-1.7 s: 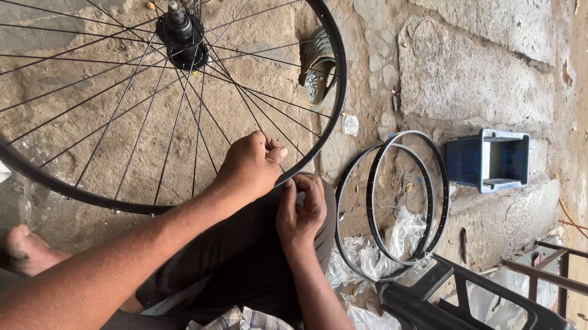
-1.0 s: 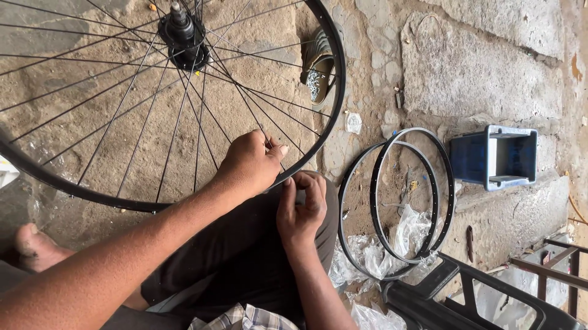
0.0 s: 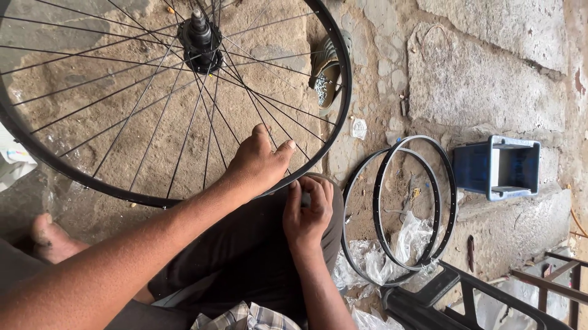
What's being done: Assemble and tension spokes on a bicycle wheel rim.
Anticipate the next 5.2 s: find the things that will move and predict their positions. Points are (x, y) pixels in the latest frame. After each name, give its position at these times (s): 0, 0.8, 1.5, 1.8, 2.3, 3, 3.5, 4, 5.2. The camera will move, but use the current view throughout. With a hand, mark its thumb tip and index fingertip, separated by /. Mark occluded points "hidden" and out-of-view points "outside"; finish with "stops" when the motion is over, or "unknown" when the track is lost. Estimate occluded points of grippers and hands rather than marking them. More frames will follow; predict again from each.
black spoked bicycle wheel: (193, 50) (153, 63) (184, 85) (167, 86) (160, 82) (157, 92) (162, 78) stops
peanut in its shell: hidden hidden hidden hidden hidden outside (215, 248) (272, 263) hidden
left hand: (292, 145)/(266, 141) (190, 220)/(193, 208) (4, 145)/outside (33, 166)/outside outside outside (205, 251)/(205, 235) (262, 267)/(267, 243) (214, 254)/(228, 223)
right hand: (293, 181)/(299, 182) (242, 213)/(250, 195) (193, 238)/(206, 231) (186, 235)/(191, 226) (171, 240)/(178, 227) (179, 244)/(172, 227) (219, 264)/(214, 247) (276, 278)/(276, 267) (380, 226)/(372, 220)

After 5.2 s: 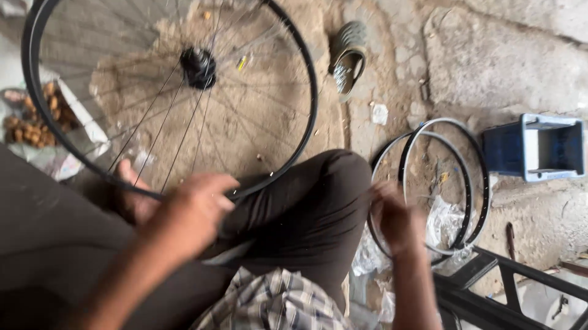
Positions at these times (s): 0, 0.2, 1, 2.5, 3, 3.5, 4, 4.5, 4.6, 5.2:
black spoked bicycle wheel: (187, 73) (184, 72) (186, 75) (170, 67) (175, 74) (172, 72) (168, 70) (170, 71) (172, 69) (181, 73)
left hand: (219, 210)/(229, 184) (143, 193)/(155, 166) (116, 180)/(106, 154) (92, 108)/(70, 90) (210, 128)/(213, 124) (209, 129)/(214, 127) (205, 119)/(212, 119) (207, 124)/(213, 122) (206, 123)/(213, 121) (247, 158)/(253, 159)
right hand: (381, 199)/(373, 194) (385, 175)/(395, 162) (212, 199)/(199, 186) (197, 175)/(194, 170) (232, 43)/(210, 39) (233, 48)/(229, 46) (220, 102)/(221, 113) (236, 49)/(232, 54) (257, 50)/(251, 52) (321, 158)/(311, 156)

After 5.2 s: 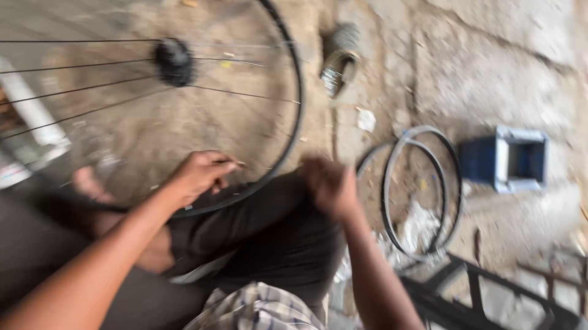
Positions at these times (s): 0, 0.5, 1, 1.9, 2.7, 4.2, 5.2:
black spoked bicycle wheel: (161, 66) (171, 80) (140, 97) (142, 86) (146, 74) (151, 59) (155, 47)
left hand: (232, 165)/(238, 166) (231, 178)/(235, 178) (235, 169)/(240, 173) (242, 167)/(240, 163) (241, 170)/(240, 168) (246, 161)/(247, 166) (255, 163)/(254, 156)
right hand: (314, 172)/(304, 170) (332, 89)/(331, 87) (329, 74)/(330, 75) (261, 198)/(264, 191) (261, 190)/(268, 186) (260, 182)/(262, 181) (263, 178)/(264, 176)

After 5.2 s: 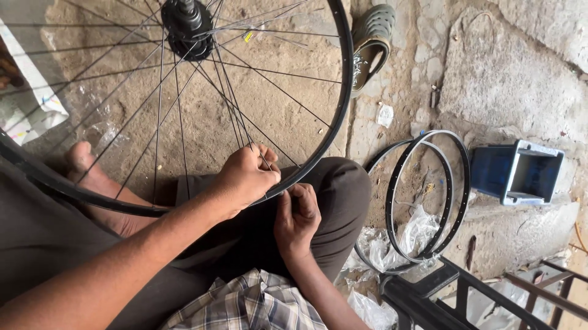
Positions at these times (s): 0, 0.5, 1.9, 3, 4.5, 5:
black spoked bicycle wheel: (182, 37) (194, 39) (197, 41) (178, 46) (260, 79) (237, 104)
left hand: (276, 173)/(274, 164) (279, 175)/(266, 163) (270, 178)/(256, 157) (259, 171)/(255, 171) (244, 190)/(236, 180) unknown
right hand: (282, 190)/(283, 189) (310, 181)/(310, 178) (366, 72)/(363, 71) (271, 214)/(268, 212) (276, 217)/(284, 208) (431, 286)/(421, 280)

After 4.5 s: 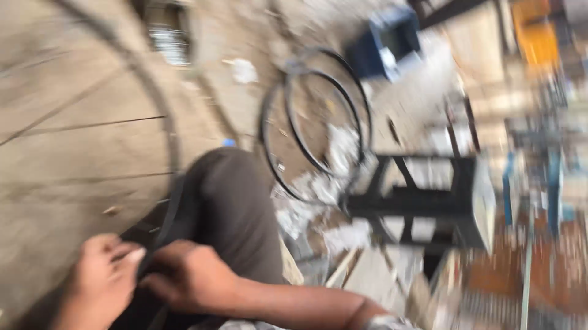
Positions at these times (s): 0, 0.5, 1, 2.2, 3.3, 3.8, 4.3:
black spoked bicycle wheel: (51, 138) (65, 170) (75, 192) outside outside outside outside
black plastic stool: (423, 200) (423, 200) (441, 187) outside outside stops
right hand: (156, 279)/(160, 263) (369, 190)/(361, 191) (491, 211)/(474, 192) outside (71, 267)/(70, 256) (28, 237)/(16, 220) (47, 233)/(48, 231)

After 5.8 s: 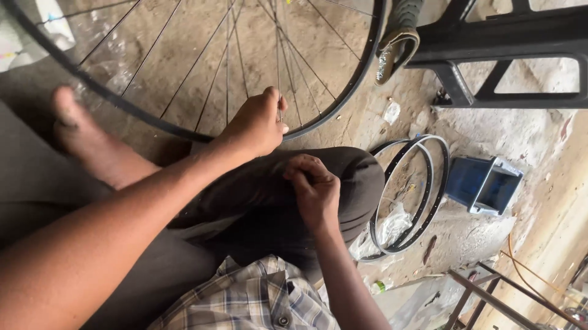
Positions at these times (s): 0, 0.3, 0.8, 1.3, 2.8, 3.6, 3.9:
black spoked bicycle wheel: (211, 18) (218, 6) (218, 0) outside outside outside outside
left hand: (285, 126)/(280, 109) (289, 125)/(286, 105) (293, 123)/(288, 103) (293, 123)/(288, 103) (297, 126)/(287, 101) (301, 125)/(288, 99) (289, 124)/(277, 94)
right hand: (292, 170)/(287, 166) (294, 150)/(298, 146) (293, 142)/(304, 142) (293, 140)/(305, 138) (290, 141)/(291, 144) (290, 142)/(291, 147) (312, 146)/(316, 146)

